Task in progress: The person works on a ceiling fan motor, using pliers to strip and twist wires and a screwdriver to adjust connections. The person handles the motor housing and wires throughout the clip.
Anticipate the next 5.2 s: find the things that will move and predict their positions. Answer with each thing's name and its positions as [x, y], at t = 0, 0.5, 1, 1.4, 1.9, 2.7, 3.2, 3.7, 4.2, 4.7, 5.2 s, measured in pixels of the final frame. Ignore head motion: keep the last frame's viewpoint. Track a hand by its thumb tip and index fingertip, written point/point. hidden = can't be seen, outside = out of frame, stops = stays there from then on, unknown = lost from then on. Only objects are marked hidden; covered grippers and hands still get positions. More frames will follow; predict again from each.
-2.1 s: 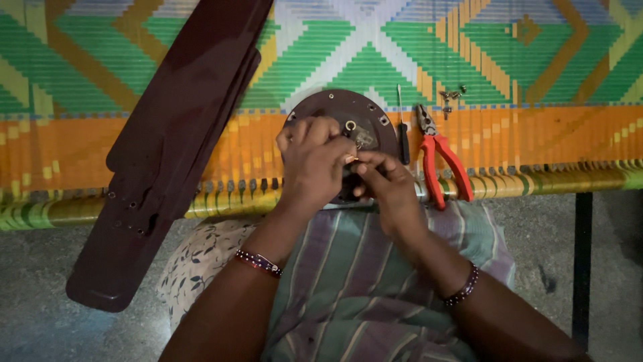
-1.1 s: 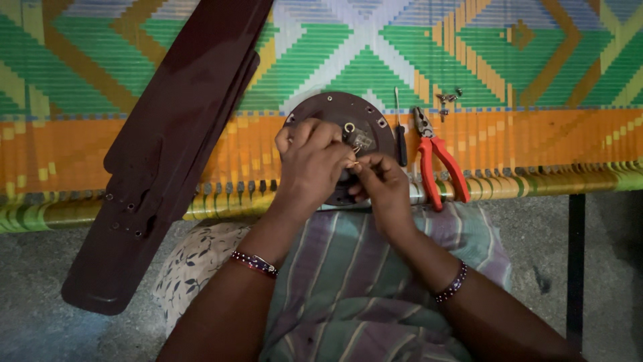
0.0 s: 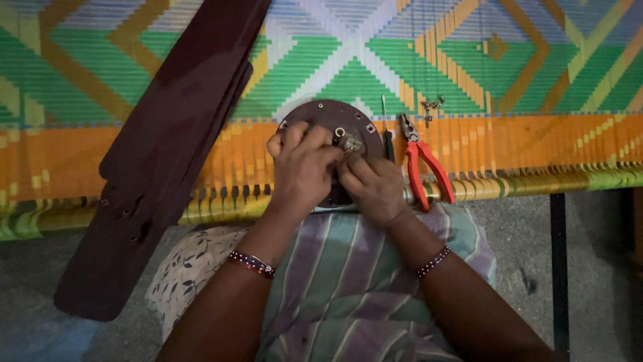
left hand: [329, 161]/[339, 158] [341, 161]/[339, 166] [339, 164]/[341, 161] [336, 163]/[343, 156] [338, 165]/[345, 157] [332, 163]/[343, 158] [341, 166]/[342, 170] [345, 166]/[347, 162] [333, 163]/[346, 153] [342, 158]/[343, 164] [335, 163]/[343, 158]
right hand: [350, 181]/[341, 165] [370, 165]/[355, 172] [353, 165]/[351, 170] [359, 158]/[351, 167] [353, 158]/[352, 165] [350, 178]/[349, 163] [360, 168]/[354, 171] [356, 162]/[352, 168] [352, 176]/[352, 165] [362, 165]/[365, 159] [351, 165]/[355, 159]

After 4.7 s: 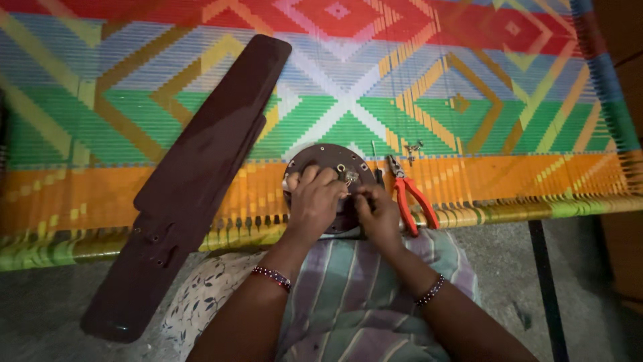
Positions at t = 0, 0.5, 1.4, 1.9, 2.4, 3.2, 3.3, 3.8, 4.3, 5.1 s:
left hand: [341, 190]/[343, 194] [336, 193]/[343, 190] [335, 184]/[344, 183] [335, 182]/[340, 183] [329, 191]/[334, 185] [325, 201]/[330, 184] [327, 202]/[331, 185] [325, 201]/[331, 183] [323, 199]/[333, 190] [336, 202]/[342, 200]
right hand: [359, 197]/[361, 191] [349, 196]/[352, 191] [355, 196]/[357, 186] [357, 194]/[357, 193] [358, 191]/[352, 187] [347, 199]/[345, 190] [344, 199]/[343, 189] [347, 195]/[343, 195] [363, 188]/[358, 188] [393, 200]/[400, 189]

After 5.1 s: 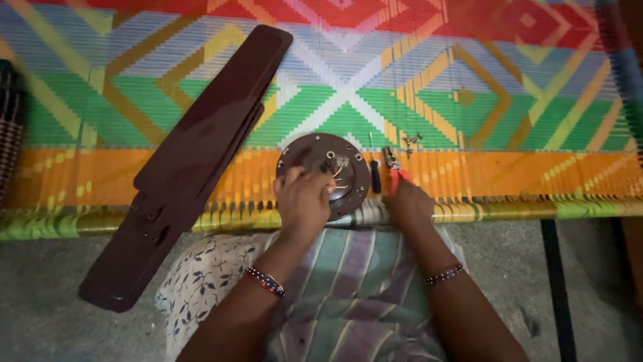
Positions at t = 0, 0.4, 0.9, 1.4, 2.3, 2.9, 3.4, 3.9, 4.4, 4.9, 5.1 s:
red-handled pliers: [399, 181] [400, 195] [395, 204] [382, 224] [370, 220] [368, 219] [368, 220] [371, 224] [369, 228] stops
left hand: [326, 188]/[332, 186] [329, 191]/[330, 193] [334, 182]/[339, 175] [335, 176]/[337, 172] [339, 186]/[337, 143] [342, 190]/[341, 146] [340, 193]/[342, 149] [340, 193]/[341, 147] [339, 190]/[336, 144] stops
right hand: [388, 192]/[397, 182] [411, 211]/[406, 199] [413, 217]/[401, 206] [392, 232]/[387, 222] [379, 236]/[368, 233] [374, 233]/[360, 227] [376, 236]/[368, 233] [382, 234]/[375, 234] [378, 243]/[371, 240] [387, 246]/[381, 245] [385, 245]/[378, 244]

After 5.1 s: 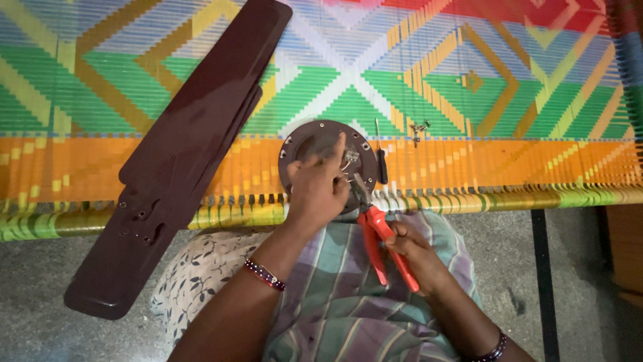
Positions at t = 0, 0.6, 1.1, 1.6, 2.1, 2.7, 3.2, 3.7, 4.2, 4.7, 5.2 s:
left hand: [339, 182]/[340, 134] [340, 182]/[341, 134] [347, 180]/[345, 182] stops
right hand: [390, 240]/[381, 239] [383, 243]/[374, 239] [391, 236]/[376, 230] [387, 240]/[376, 237] [381, 238]/[379, 242] [386, 240]/[372, 234] [383, 238]/[373, 236] [381, 238]/[379, 239] [384, 227]/[368, 228] [380, 231]/[373, 231] [378, 228]/[374, 231]

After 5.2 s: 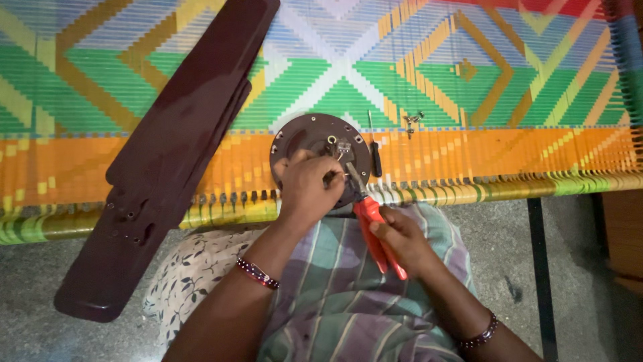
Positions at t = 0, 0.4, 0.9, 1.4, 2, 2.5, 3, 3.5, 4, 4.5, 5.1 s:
left hand: [340, 178]/[339, 177] [343, 179]/[342, 178] [342, 176]/[340, 175] [342, 178]/[341, 175] [344, 182]/[342, 181] [345, 188]/[345, 186] [342, 188]/[343, 190] [345, 190]/[344, 187] stops
right hand: [374, 225]/[370, 228] [378, 229]/[355, 212] [378, 231]/[376, 238] [373, 230]/[374, 233] [378, 223]/[364, 218] [377, 223]/[367, 220] [376, 224]/[370, 228] [381, 221]/[366, 213] [381, 226]/[375, 232] [378, 223]/[376, 232] [379, 227]/[364, 222]

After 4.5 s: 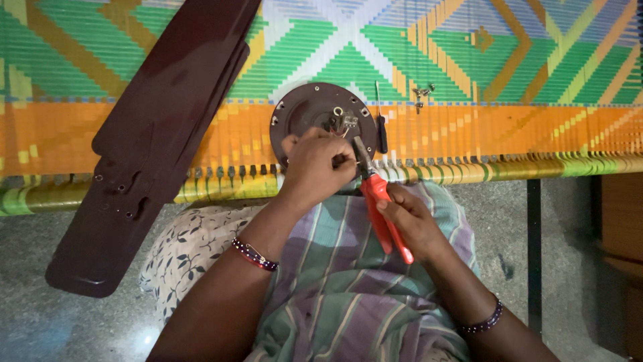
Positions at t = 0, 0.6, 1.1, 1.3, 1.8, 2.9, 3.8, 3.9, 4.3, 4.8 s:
right hand: [381, 203]/[379, 212] [382, 207]/[367, 201] [380, 203]/[379, 212] [381, 203]/[375, 209] [384, 203]/[372, 202] [385, 202]/[369, 193] [384, 203]/[371, 200] [384, 199]/[371, 199] [384, 201]/[373, 202] [384, 206]/[377, 208]

